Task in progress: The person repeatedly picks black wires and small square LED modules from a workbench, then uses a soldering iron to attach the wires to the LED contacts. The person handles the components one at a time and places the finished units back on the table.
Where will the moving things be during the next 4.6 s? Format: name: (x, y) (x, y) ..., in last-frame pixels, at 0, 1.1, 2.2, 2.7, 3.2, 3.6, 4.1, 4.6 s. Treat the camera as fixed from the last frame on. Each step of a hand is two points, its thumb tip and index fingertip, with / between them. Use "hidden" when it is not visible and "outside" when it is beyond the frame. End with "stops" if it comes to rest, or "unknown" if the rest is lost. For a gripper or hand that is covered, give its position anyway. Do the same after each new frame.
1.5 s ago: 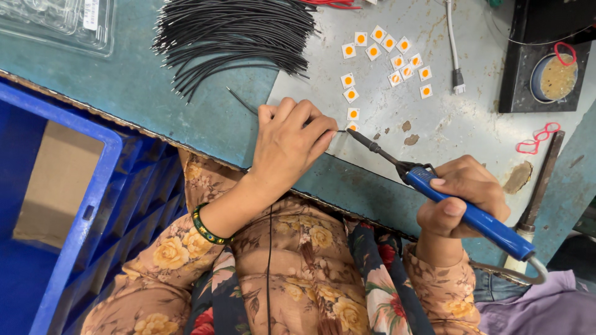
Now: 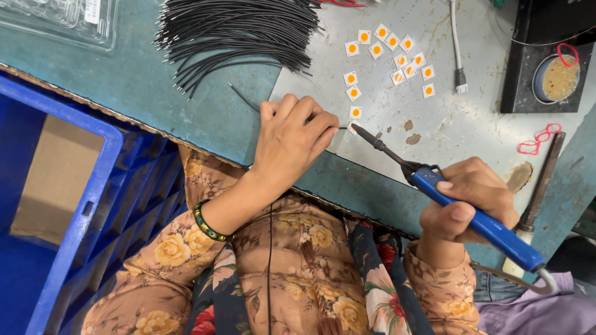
blue soldering iron: (442, 192) (444, 196) (520, 153) (526, 156) (521, 145) (520, 143) (514, 145) (507, 142)
square white and orange LED module: (353, 128) (353, 128) (417, 31) hidden hidden hidden hidden hidden
square white and orange LED module: (355, 113) (355, 113) (355, 113) (355, 113) (365, 107) (354, 121) (353, 127) (353, 127)
left hand: (333, 130)/(334, 127) (334, 130)/(334, 125) (364, 32)/(365, 22) outside (367, 121)/(374, 104) (351, 127)/(360, 116) (296, 52)/(296, 41) (308, 79)/(319, 72)
right hand: (462, 206)/(465, 187) (464, 205)/(467, 187) (552, 191)/(536, 167) (566, 194)/(548, 166) (560, 179)/(541, 155) (563, 178)/(544, 154) (566, 170)/(543, 149) (545, 172)/(529, 153)

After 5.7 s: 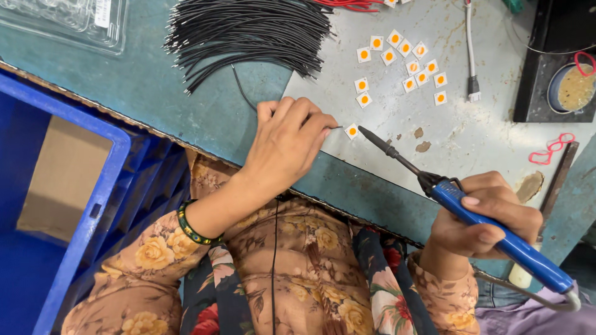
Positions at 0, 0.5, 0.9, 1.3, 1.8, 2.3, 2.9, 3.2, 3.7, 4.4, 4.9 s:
blue soldering iron: (456, 201) (443, 200) (441, 200) (440, 200) (437, 200) (433, 201) (426, 204) (432, 207) (424, 203) (491, 166) (524, 151)
square white and orange LED module: (352, 131) (352, 131) (352, 131) (352, 131) (352, 131) (352, 131) (352, 131) (352, 131) (352, 131) (351, 139) (409, 74)
left hand: (326, 133)/(332, 125) (327, 136)/(334, 128) (324, 136)/(335, 129) (324, 136)/(335, 129) (325, 135)/(334, 129) (325, 137)/(334, 129) (325, 137)/(333, 131) (325, 136)/(333, 130) (325, 135)/(333, 129) (326, 143)/(332, 134) (357, 65)/(352, 49)
right hand: (496, 230)/(492, 203) (470, 221)/(470, 195) (469, 222)/(468, 196) (467, 221)/(465, 195) (464, 218)/(463, 196) (457, 218)/(459, 196) (440, 218)/(450, 199) (449, 223)/(457, 202) (434, 211)/(444, 195) (511, 207)/(522, 184) (556, 191)/(543, 169)

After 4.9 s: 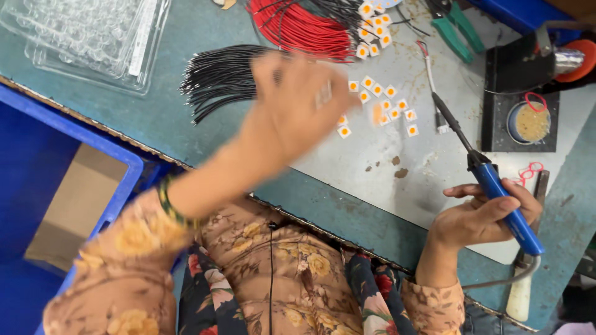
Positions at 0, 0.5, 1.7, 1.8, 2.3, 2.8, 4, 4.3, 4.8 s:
blue soldering iron: (486, 174) (500, 179) (501, 197) (499, 197) (482, 189) (481, 190) (468, 190) (467, 194) (460, 217)
short black wire: hidden hidden hidden hidden hidden hidden (338, 156) (295, 119) (262, 141)
square white and orange LED module: (344, 131) (344, 131) (344, 131) (344, 131) (344, 131) (344, 131) (341, 164) stops
square white and orange LED module: (342, 120) (342, 120) (342, 120) (342, 120) (342, 120) (342, 120) (344, 147) stops
square white and orange LED module: (367, 83) (367, 83) (358, 106) (353, 111) (347, 120) stops
square white and orange LED module: (377, 89) (377, 89) (371, 118) (370, 120) (357, 126) stops
left hand: (337, 108)/(332, 97) (351, 28)/(356, 6) (356, 122)/(375, 116) (352, 131)/(371, 121) (280, 103)/(285, 84) (292, 100)/(289, 95) (337, 167)/(340, 153) (313, 131)/(318, 127) (322, 167)/(324, 161)
right hand: (515, 206)/(507, 190) (529, 213)/(517, 194) (530, 234)/(517, 211) (530, 234)/(516, 210) (507, 224)/(497, 205) (506, 222)/(494, 205) (498, 221)/(485, 203) (503, 226)/(488, 208) (501, 250)/(490, 232)

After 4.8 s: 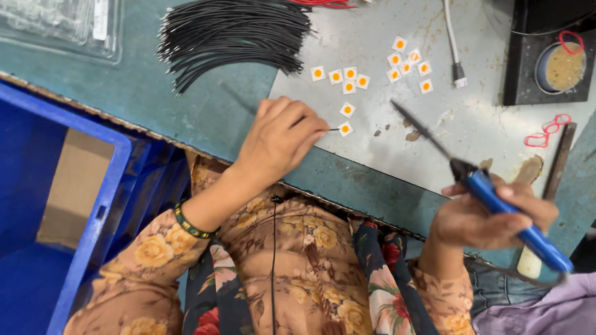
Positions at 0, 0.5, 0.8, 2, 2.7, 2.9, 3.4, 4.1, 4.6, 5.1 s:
blue soldering iron: (478, 184) (429, 204) (421, 197) (416, 195) (413, 196) (410, 196) (395, 197) (405, 197) (398, 194) (486, 172)
right hand: (526, 221)/(512, 199) (456, 226)/(452, 199) (447, 219)/(444, 193) (437, 214)/(437, 190) (432, 208)/(432, 189) (430, 203)/(431, 189) (402, 199)/(414, 189) (416, 206)/(426, 189) (407, 196)/(416, 188) (523, 215)/(526, 188)

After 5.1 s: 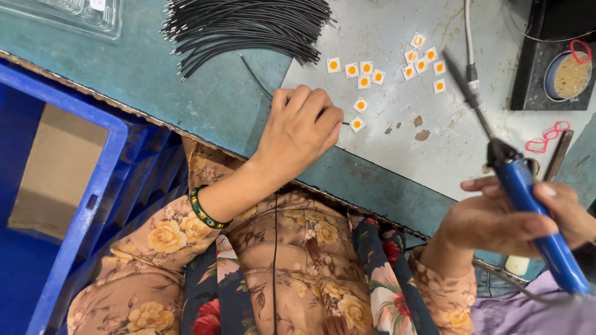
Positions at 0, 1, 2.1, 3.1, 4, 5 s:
blue soldering iron: (512, 172) (517, 138) (502, 138) (509, 142) (483, 171) (430, 184)
short black wire: hidden hidden outside (369, 100) (257, 71) (253, 70)
square white and orange LED module: (360, 105) (360, 105) (360, 105) (361, 109) (347, 116) (347, 116)
left hand: (337, 125)/(335, 120) outside outside (369, 120)/(365, 96) (334, 110)/(334, 104) (324, 107)/(330, 104)
right hand: (550, 220)/(550, 191) (530, 178)/(526, 155) (520, 175)/(517, 151) (542, 179)/(531, 151) (542, 202)/(521, 179) (453, 202)/(453, 177)

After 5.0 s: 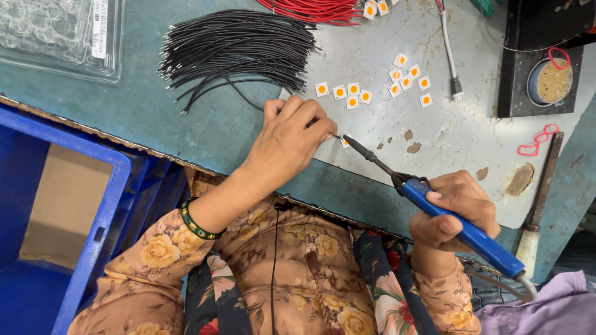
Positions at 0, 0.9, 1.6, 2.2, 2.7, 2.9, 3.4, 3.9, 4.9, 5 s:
blue soldering iron: (429, 203) (425, 204) (423, 202) (415, 196) (436, 205) (442, 205) (521, 156) (529, 160) (527, 148) (526, 148)
square white and orange LED module: (346, 141) (346, 141) (346, 141) (346, 141) (346, 141) (346, 141) (386, 80) hidden hidden hidden
left hand: (326, 136)/(330, 134) (326, 137)/(330, 134) (325, 135)/(328, 133) (319, 135)/(328, 132) (318, 134)/(329, 132) (319, 137)/(329, 135) (345, 80)/(351, 75) unknown
right hand: (452, 219)/(451, 195) (448, 216)/(446, 196) (445, 213)/(444, 194) (429, 199)/(433, 188) (463, 213)/(461, 196) (470, 218)/(469, 195) (554, 196)/(540, 171) (566, 203)/(546, 172) (589, 180)/(558, 148) (585, 181)/(555, 150)

